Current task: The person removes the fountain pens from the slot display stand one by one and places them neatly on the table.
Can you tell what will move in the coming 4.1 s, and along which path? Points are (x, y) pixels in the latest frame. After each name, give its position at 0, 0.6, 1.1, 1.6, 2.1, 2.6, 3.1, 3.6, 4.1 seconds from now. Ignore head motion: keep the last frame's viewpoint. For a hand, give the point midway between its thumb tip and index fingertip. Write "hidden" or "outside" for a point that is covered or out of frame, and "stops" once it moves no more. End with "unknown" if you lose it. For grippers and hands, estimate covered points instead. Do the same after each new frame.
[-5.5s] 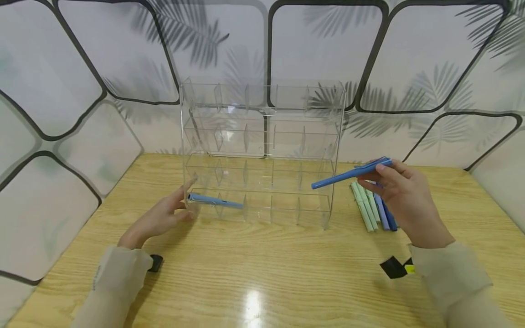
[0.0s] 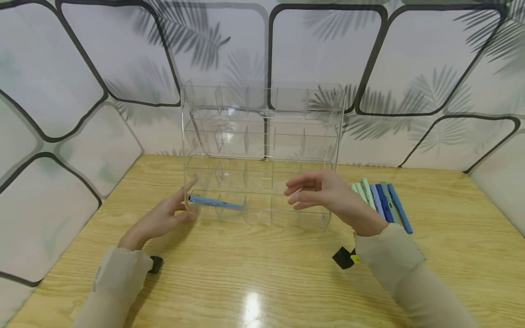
light blue fountain pen: (216, 202) (216, 202) (216, 202) (216, 202) (216, 202) (215, 202) (216, 200) (226, 191) (240, 187)
right hand: (289, 190) (260, 193) (241, 192) (225, 193) (216, 198) (212, 204) (212, 203) (225, 195) (240, 188)

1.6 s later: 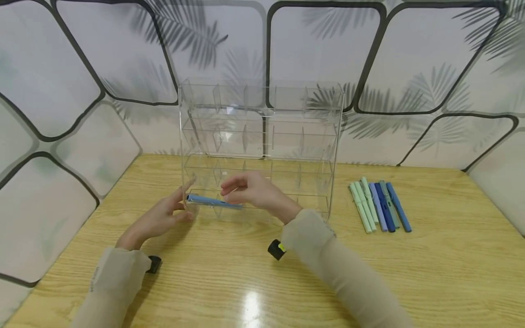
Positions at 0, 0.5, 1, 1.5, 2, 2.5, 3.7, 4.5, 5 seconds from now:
light blue fountain pen: (214, 201) (214, 201) (213, 202) (214, 199) (225, 190) (238, 186) (287, 165) (333, 157) (364, 156)
right hand: (223, 193) (215, 198) (210, 204) (211, 202) (224, 195) (238, 188) (292, 163) (339, 153) (368, 155)

